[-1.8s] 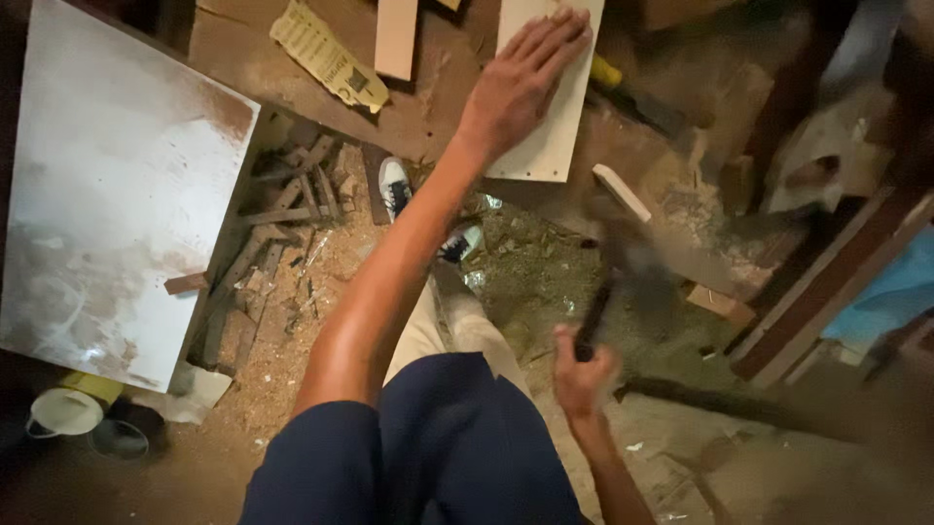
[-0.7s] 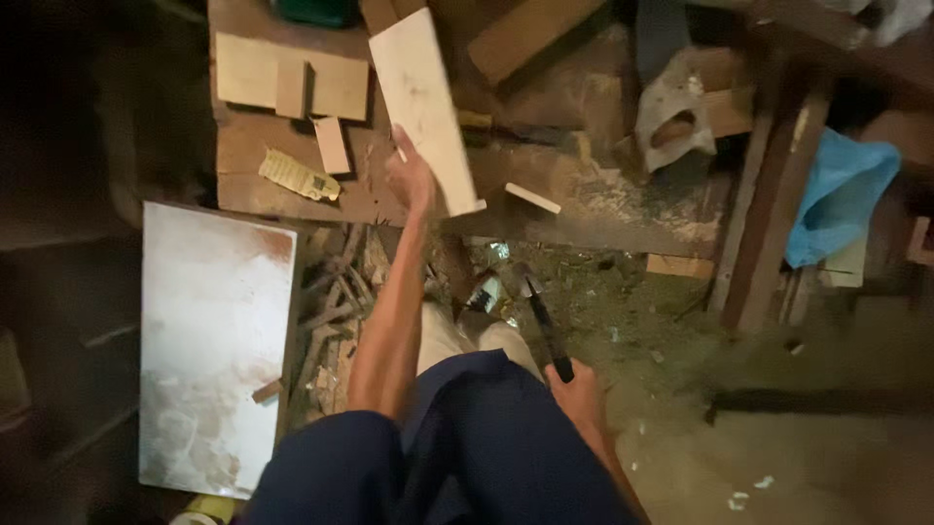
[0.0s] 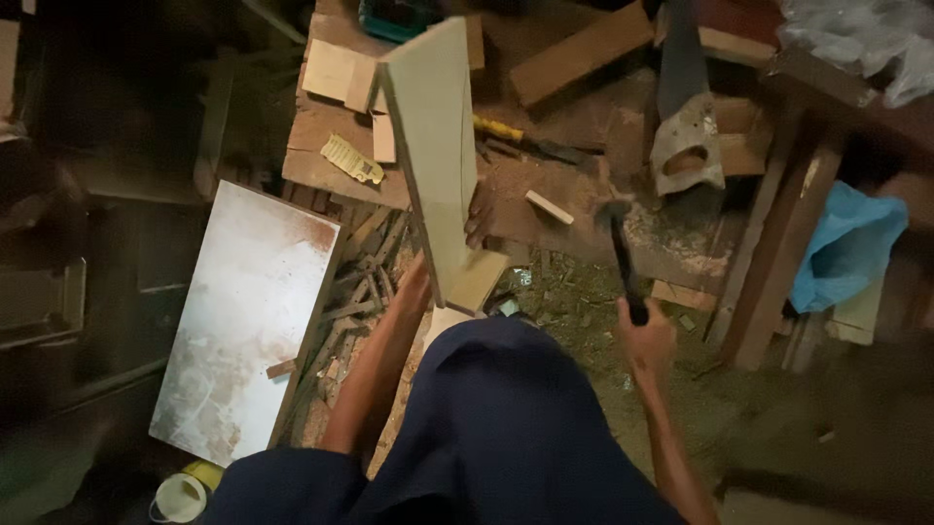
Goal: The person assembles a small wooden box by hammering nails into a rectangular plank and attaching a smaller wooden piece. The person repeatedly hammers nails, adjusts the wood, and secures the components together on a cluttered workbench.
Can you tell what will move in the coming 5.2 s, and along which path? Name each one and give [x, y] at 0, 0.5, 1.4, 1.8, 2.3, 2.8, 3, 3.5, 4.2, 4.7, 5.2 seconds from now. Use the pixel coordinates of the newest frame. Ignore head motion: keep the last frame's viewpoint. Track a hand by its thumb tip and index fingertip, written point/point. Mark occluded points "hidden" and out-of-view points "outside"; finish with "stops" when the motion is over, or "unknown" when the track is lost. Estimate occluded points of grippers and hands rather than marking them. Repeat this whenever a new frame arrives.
long pale wooden plank: [436, 163] [440, 221] [465, 220] [459, 229] [458, 223] [455, 225] [458, 222] [454, 222] [451, 222] [451, 222] [470, 204]
black-handled claw hammer: [625, 260] [612, 195] [599, 197] stops
small pale wooden end piece: [550, 207] [550, 207] [535, 201] [528, 200] [525, 196] [520, 200] [522, 199] [524, 194] [518, 195] [518, 195] [528, 188]
left hand: [436, 189]/[469, 214] [412, 204]/[409, 238] [465, 185]/[445, 187] [462, 188]/[439, 194] [514, 172]/[509, 148] [532, 177]/[529, 155] [535, 176]/[535, 152] [527, 180]/[526, 157] [521, 180]/[523, 156] [524, 181]/[521, 159] [542, 175]/[546, 142]
right hand: [621, 300]/[631, 320] [626, 227]/[643, 224] [536, 233]/[548, 221] [531, 229]/[540, 210] [531, 233]/[537, 210] [527, 236]/[533, 217] [530, 235]/[534, 213] [530, 229]/[539, 209] [526, 229]/[531, 209] [526, 230]/[533, 208] [572, 229]/[583, 219]

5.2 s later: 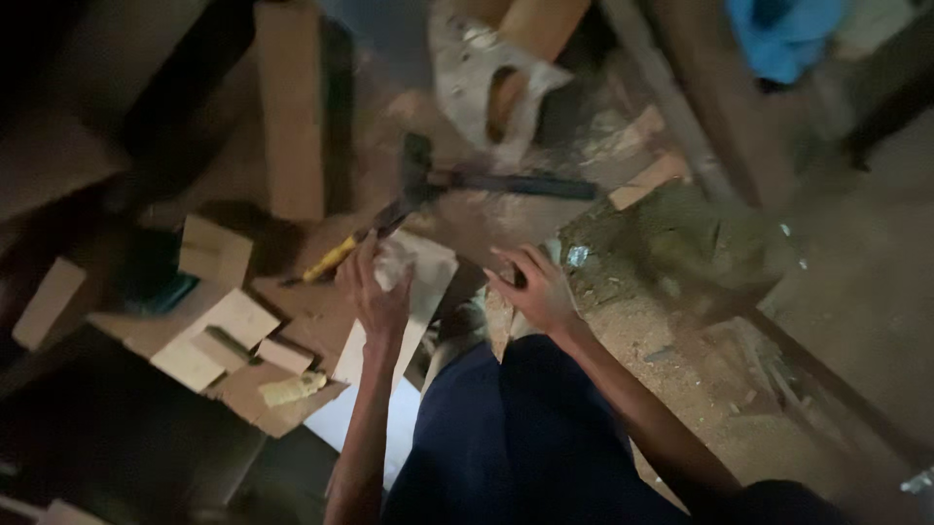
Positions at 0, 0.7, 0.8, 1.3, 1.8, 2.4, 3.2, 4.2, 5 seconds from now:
long pale wooden plank: [397, 306] [398, 284] [398, 284] [398, 284] [398, 284] [398, 284] [388, 293] stops
black-handled claw hammer: [493, 182] [493, 182] [493, 182] [493, 182] [493, 182] [493, 182] [486, 169] [535, 185] [543, 245]
left hand: [409, 261]/[376, 236] [792, 41]/outside [786, 41]/outside [745, 111]/[771, 70] [641, 210]/[645, 191] [515, 284]/[509, 271] [414, 257]/[406, 252] [420, 254]/[412, 251] [422, 253]/[412, 247]
right hand: [490, 271]/[492, 247] [803, 0]/[790, 20] outside/[786, 9] outside [891, 52]/outside [530, 265]/[536, 246] [526, 194]/[544, 169] [550, 226]/[581, 239] [562, 285]/[584, 301]

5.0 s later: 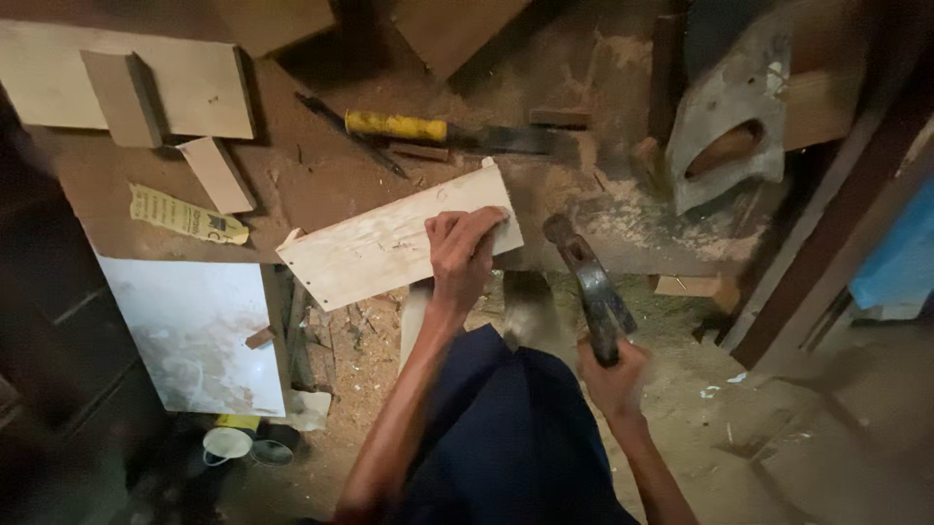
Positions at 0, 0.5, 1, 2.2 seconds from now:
right hand: [583, 338]/[592, 363] [583, 348]/[587, 355] [581, 343]/[589, 343] [583, 347]/[591, 348]

